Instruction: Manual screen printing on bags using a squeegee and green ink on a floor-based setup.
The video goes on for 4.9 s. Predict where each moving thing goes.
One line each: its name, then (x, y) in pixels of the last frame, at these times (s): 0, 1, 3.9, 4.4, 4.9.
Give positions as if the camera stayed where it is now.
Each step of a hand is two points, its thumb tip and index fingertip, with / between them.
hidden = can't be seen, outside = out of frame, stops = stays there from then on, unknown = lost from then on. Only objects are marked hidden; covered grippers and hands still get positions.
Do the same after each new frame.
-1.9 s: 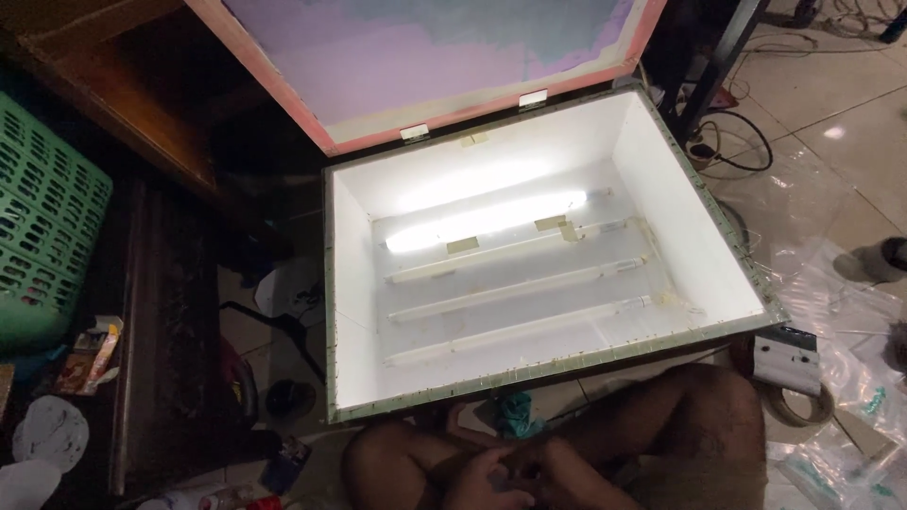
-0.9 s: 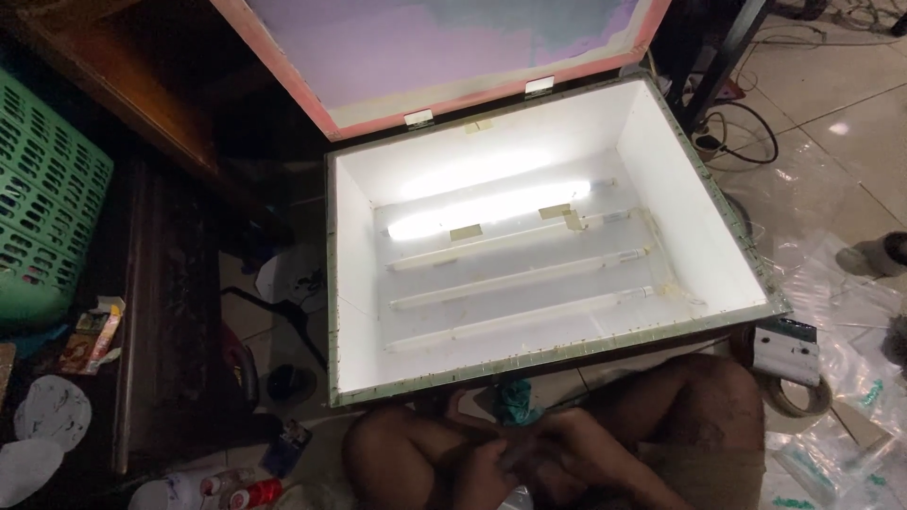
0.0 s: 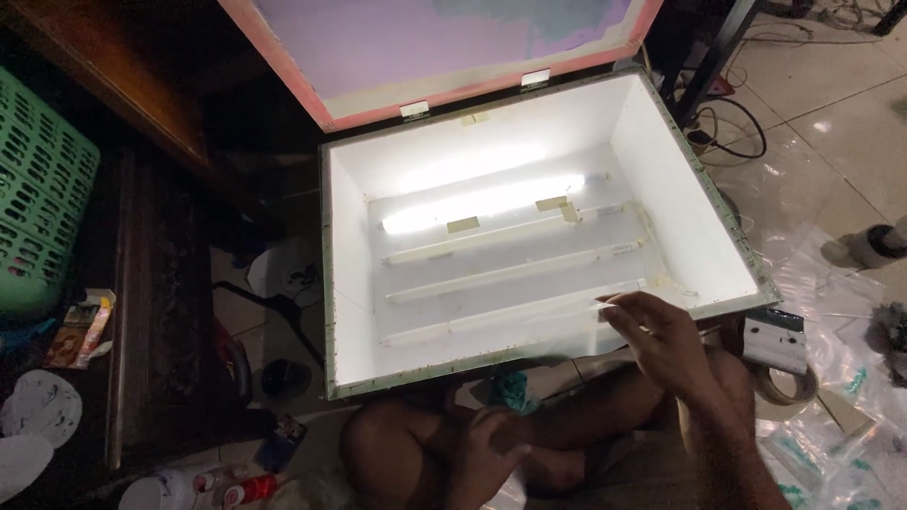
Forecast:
small translucent plastic bag: (556, 380) (550, 397) (530, 416) (536, 409) (523, 316)
left hand: (528, 451)/(515, 419) (489, 407)/(498, 402) (522, 408)/(530, 395) (528, 405)/(539, 398) (471, 301)/(473, 304)
right hand: (610, 322)/(605, 316) (611, 369)/(607, 373) unknown

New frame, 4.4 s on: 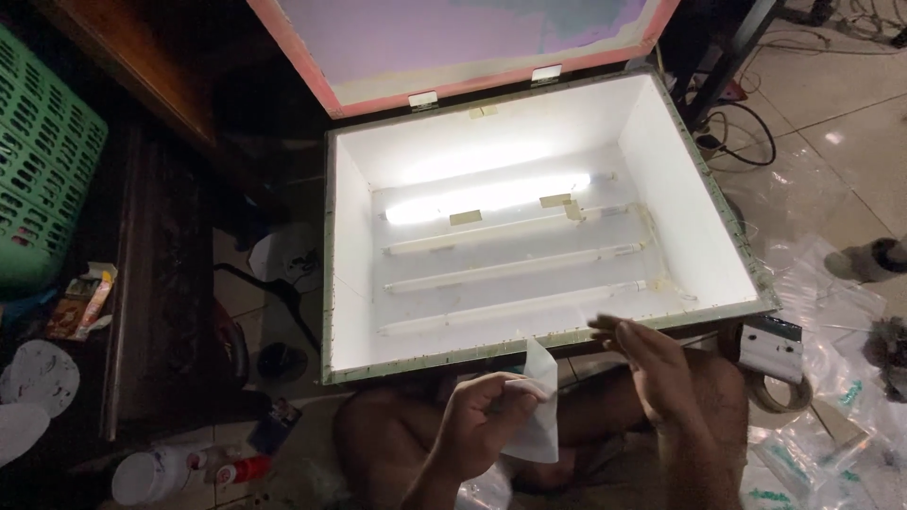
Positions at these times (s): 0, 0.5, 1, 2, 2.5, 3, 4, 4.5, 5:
small translucent plastic bag: (536, 408) (527, 315) (526, 307) (524, 276) (525, 257) (522, 250) stops
left hand: (528, 403)/(539, 397) (476, 298)/(478, 300) (519, 325)/(492, 290) (513, 288)/(484, 260) (523, 298)/(488, 267) (517, 280)/(481, 248) (513, 270)/(481, 240) (498, 262)/(474, 246) (504, 256)/(476, 236)
right hand: (621, 339)/(599, 328) (576, 306)/(597, 278) (535, 331)/(548, 292) (551, 276)/(558, 251) (558, 243)/(560, 226) (558, 250)/(561, 236) (554, 249)/(583, 200) (553, 251)/(580, 204) (566, 245)/(604, 200)

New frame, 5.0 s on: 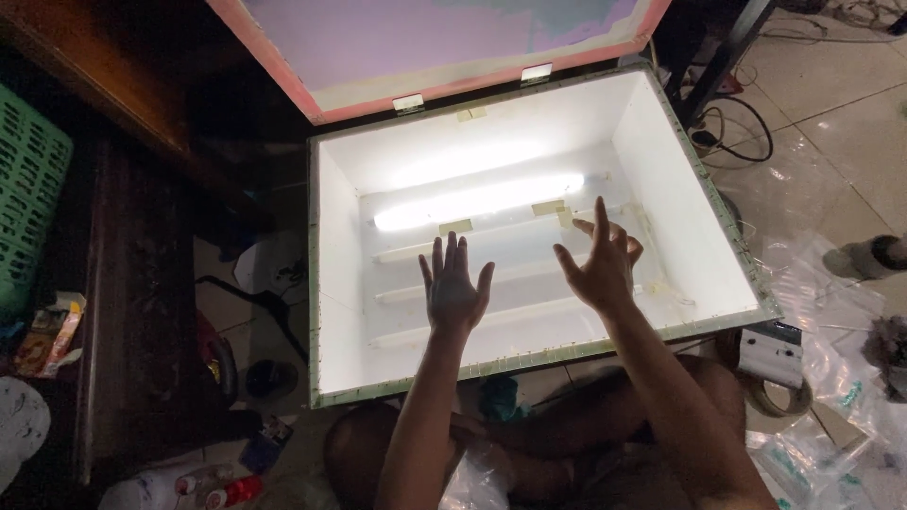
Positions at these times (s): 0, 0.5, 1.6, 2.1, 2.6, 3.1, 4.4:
right hand: (558, 249)/(595, 201) (549, 255)/(576, 206) stops

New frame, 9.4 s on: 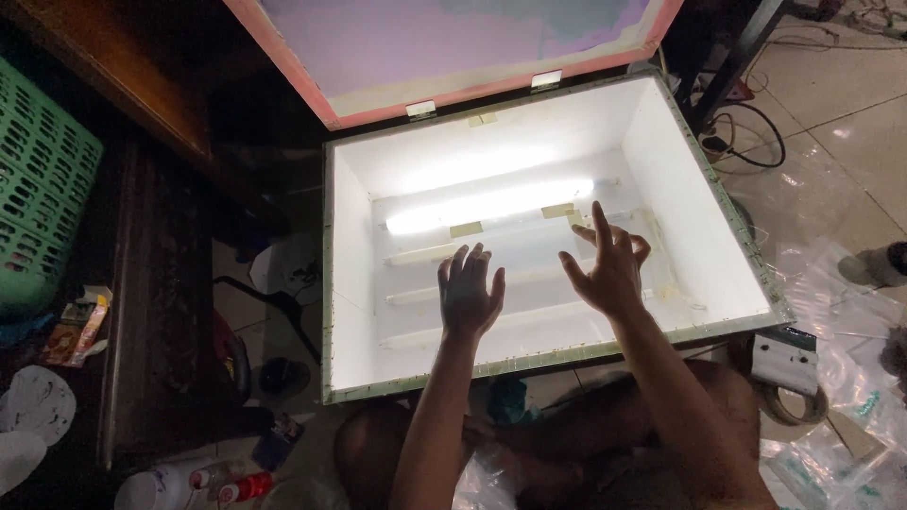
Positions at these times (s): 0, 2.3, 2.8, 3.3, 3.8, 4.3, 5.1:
wooden screen printing frame with green ink: (451, 31) hidden hidden (473, 22) (512, 199) (521, 217) (523, 211)
left hand: (502, 269)/(488, 253) (514, 288)/(497, 300) (511, 291)/(490, 305) (511, 291)/(490, 302) (525, 334)/(500, 343) (540, 349)/(517, 352) (525, 336)/(522, 317)

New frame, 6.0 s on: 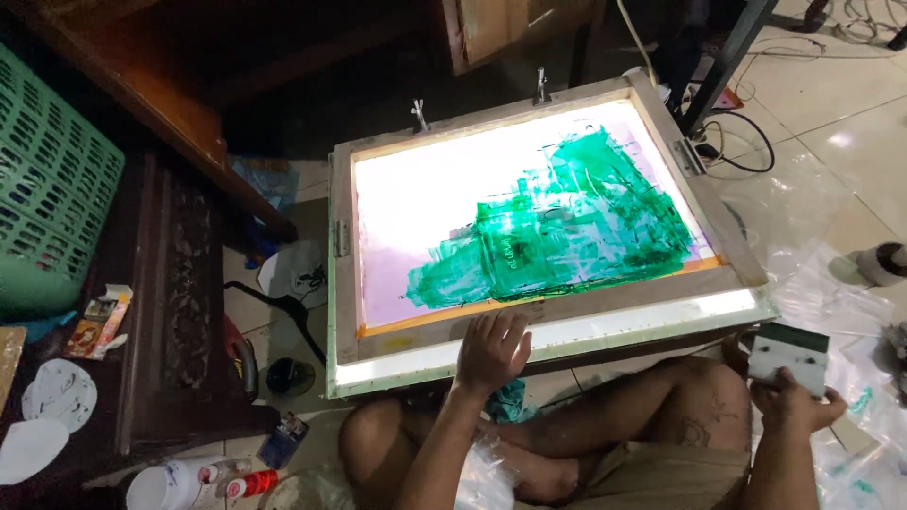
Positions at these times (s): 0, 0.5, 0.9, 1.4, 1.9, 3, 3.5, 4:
metal-handled squeegee: (788, 358) outside (794, 234) (753, 232) (712, 232) (652, 157) (637, 157) (613, 180)
right hand: (788, 372)/(828, 385) outside (791, 276)/(789, 238) (746, 267)/(760, 234) (706, 266)/(721, 230) (657, 168)/(674, 148) (642, 173)/(651, 154) (619, 194)/(630, 178)

